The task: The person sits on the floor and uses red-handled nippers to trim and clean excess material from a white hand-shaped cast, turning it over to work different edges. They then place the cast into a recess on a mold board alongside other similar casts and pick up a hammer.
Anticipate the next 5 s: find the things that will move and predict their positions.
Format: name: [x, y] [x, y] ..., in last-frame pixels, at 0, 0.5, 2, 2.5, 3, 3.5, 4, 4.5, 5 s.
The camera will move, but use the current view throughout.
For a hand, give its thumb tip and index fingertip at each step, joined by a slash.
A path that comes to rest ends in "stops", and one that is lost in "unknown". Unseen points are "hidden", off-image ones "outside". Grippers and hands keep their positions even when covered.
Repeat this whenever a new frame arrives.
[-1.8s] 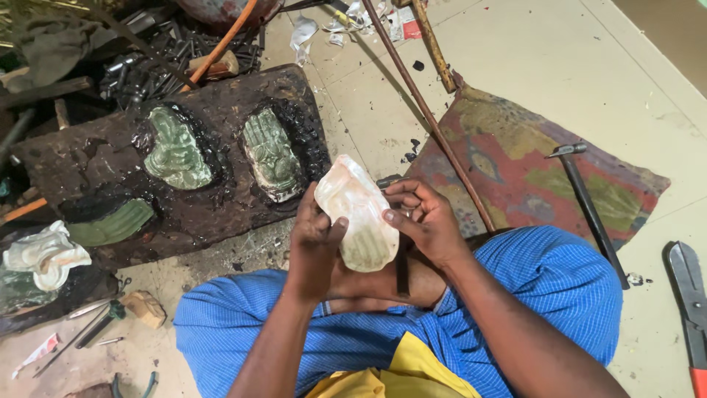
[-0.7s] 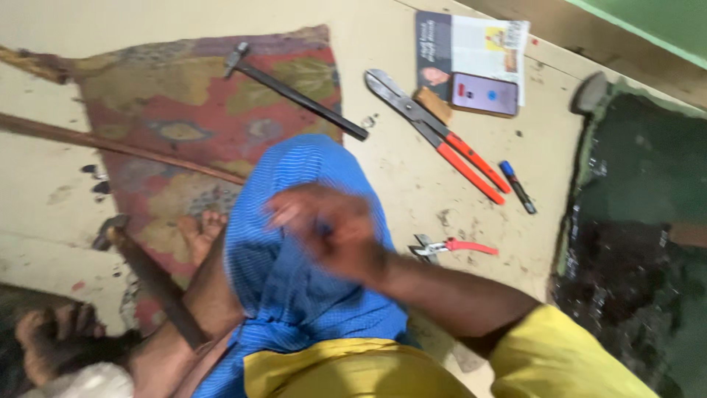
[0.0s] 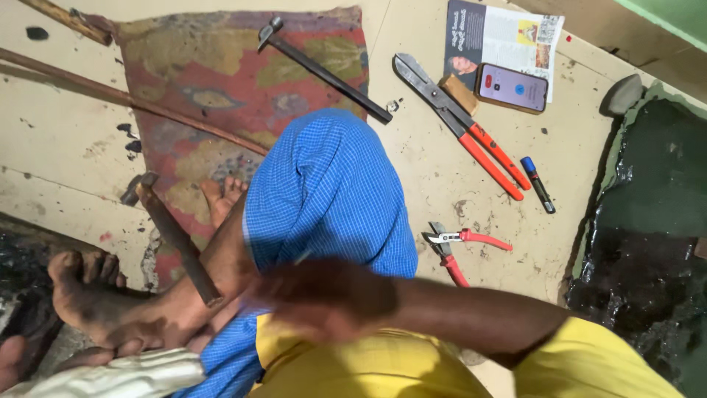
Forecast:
white hand-shaped cast: [116, 377] [154, 314] outside [2, 359] outside outside [8, 383] [7, 377] outside
small red-handled spring nippers: [456, 245] [456, 245] [166, 397] outside [180, 397] [207, 376] [204, 376] outside [207, 395]
left hand: [86, 320]/[57, 305] [98, 340]/[128, 287] outside outside outside outside outside/[15, 278] outside outside
right hand: [286, 313]/[261, 283] [459, 288]/[463, 249] outside outside outside outside/[251, 388] outside/[237, 392] outside outside/[214, 397]

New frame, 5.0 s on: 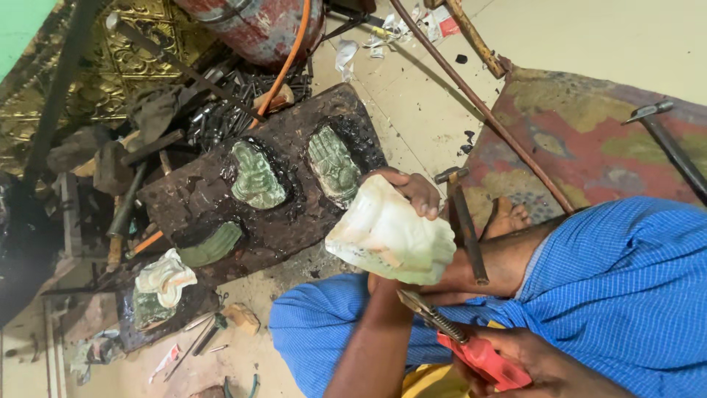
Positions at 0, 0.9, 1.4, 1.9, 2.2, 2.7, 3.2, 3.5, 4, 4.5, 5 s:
white hand-shaped cast: [392, 234] [407, 247] [417, 253] [426, 260] [420, 262] [422, 267] [426, 268] [427, 264] [459, 249] [483, 274] [432, 241]
small red-handled spring nippers: [460, 341] [456, 341] [455, 343] [458, 346] [449, 348] [447, 349] [453, 344] [458, 337] [534, 278] [552, 220] [530, 251]
left hand: [374, 239]/[399, 183] [399, 232]/[435, 188] [407, 215]/[439, 193] [417, 215]/[451, 205] [415, 209]/[449, 206] [400, 205]/[460, 223] [389, 207]/[440, 219] [392, 213]/[427, 212] [416, 239]/[413, 231] [451, 299]/[446, 252] [452, 269]/[404, 210]
right hand: [478, 391]/[443, 347] [481, 396]/[450, 353] outside/[443, 346] outside/[456, 362] [455, 362]/[439, 362] [458, 355]/[445, 362] [471, 393]/[464, 375] [480, 396]/[449, 346] [550, 321]/[488, 271] [564, 286]/[496, 218] [519, 308]/[503, 257]

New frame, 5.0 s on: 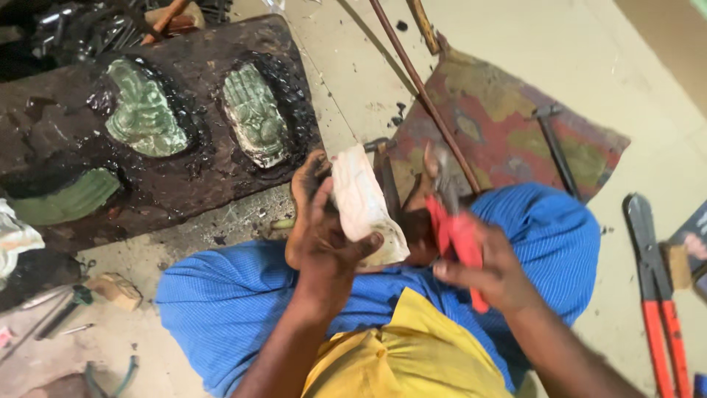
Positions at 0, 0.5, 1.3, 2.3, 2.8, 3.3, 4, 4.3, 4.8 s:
white hand-shaped cast: [365, 208] [362, 186] [368, 185] [373, 193] [371, 197] [374, 200] [379, 202] [382, 205] [390, 204]
small red-handled spring nippers: [454, 223] [444, 278] [444, 287] [449, 287] [452, 286] [454, 285] [455, 285] stops
left hand: [383, 237]/[338, 173] [378, 212]/[329, 153] [389, 219]/[327, 147] [389, 221]/[334, 160] [386, 223]/[336, 163] [384, 221]/[340, 172] [388, 221]/[342, 177] [393, 223]/[340, 179] [395, 224]/[352, 178]
right hand: [440, 276]/[427, 228] [429, 318]/[422, 271] [432, 328]/[425, 287] [437, 331]/[434, 304] [440, 325]/[435, 303] [442, 327]/[436, 307] [441, 324]/[435, 301] [443, 323]/[440, 297] [446, 325]/[440, 299]

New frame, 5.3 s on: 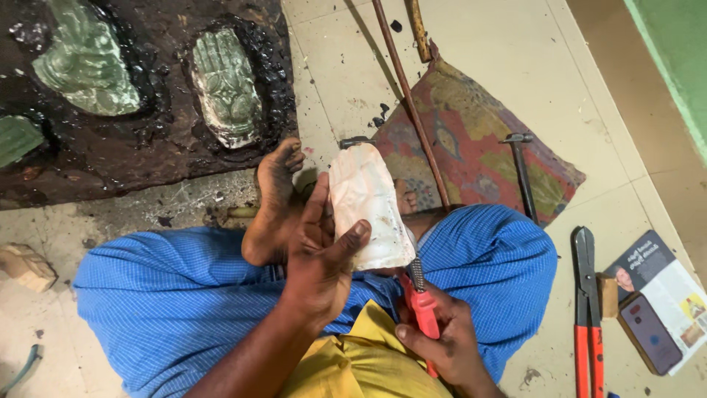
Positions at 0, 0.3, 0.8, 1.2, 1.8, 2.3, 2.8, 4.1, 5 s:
white hand-shaped cast: [368, 206] [347, 199] [107, 197] [95, 264] [171, 239] [210, 226] [223, 258] [225, 84] [231, 85]
small red-handled spring nippers: [420, 301] [492, 308] [473, 310] stops
left hand: [363, 231]/[333, 177] [364, 240]/[301, 164] [136, 239]/[41, 182] [112, 300]/[27, 247] unknown
right hand: [404, 336]/[404, 303] [479, 344]/[524, 276] [448, 233]/[455, 207] [385, 205]/[383, 192] [426, 174]/[430, 166] [559, 274]/[573, 269] [457, 12]/[486, 2] [308, 167]/[315, 139] [514, 210]/[523, 205]

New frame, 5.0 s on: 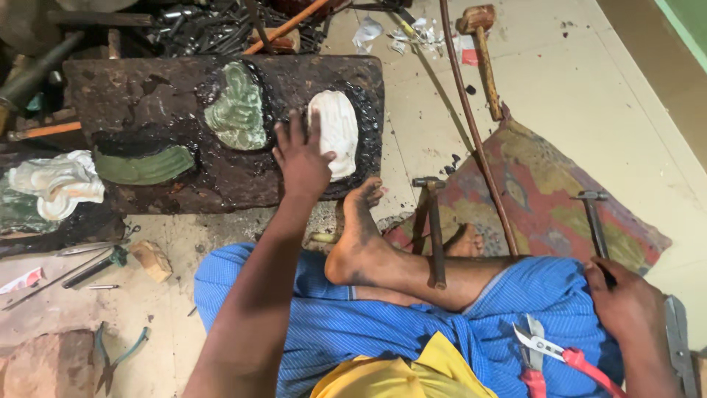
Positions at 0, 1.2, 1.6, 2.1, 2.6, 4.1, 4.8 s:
white hand-shaped cast: [334, 134] [333, 134] [333, 134] [333, 134] [333, 135] [468, 269] [450, 252]
left hand: [332, 157]/[315, 114] [325, 223]/[318, 203] [328, 221]/[319, 199] [328, 219]/[317, 198] [322, 171]/[306, 158] [399, 263]/[402, 232] [425, 257]/[425, 225]
right hand: [589, 267]/[598, 263] [603, 261]/[621, 273] [593, 258]/[610, 269] [590, 260]/[604, 272] [583, 258]/[596, 264] [514, 282]/[519, 250] [540, 367]/[593, 314]

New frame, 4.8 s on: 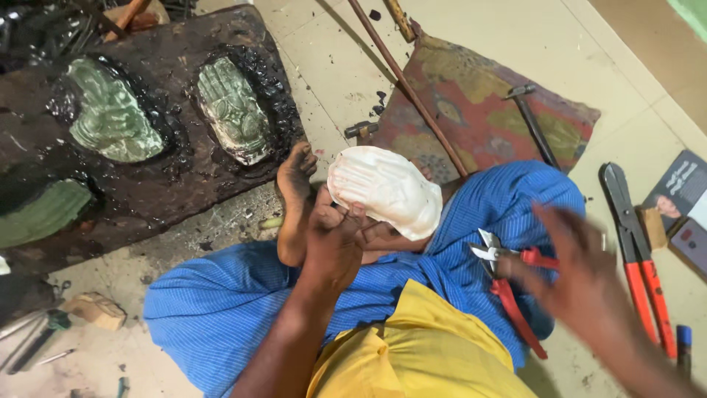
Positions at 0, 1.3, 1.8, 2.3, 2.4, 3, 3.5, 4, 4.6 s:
white hand-shaped cast: [386, 190] [476, 219] stops
small red-handled spring nippers: [511, 269] [519, 342] [518, 327] [520, 328] [518, 326] [532, 339] [524, 327] [522, 327] [511, 318]
left hand: [364, 204]/[356, 171] [453, 225]/[447, 189] [448, 229]/[443, 199] [446, 225]/[443, 200] [446, 224]/[443, 200] [452, 221]/[446, 195] [453, 223]/[447, 194] [452, 222]/[445, 195] [450, 225]/[441, 200]
right hand: [503, 269]/[536, 203] [535, 391]/[508, 348] [530, 371]/[508, 353] [531, 372]/[505, 345] [532, 372]/[504, 341] [548, 384]/[520, 348] [538, 372]/[511, 340] [538, 370]/[511, 340] [523, 359]/[509, 351]

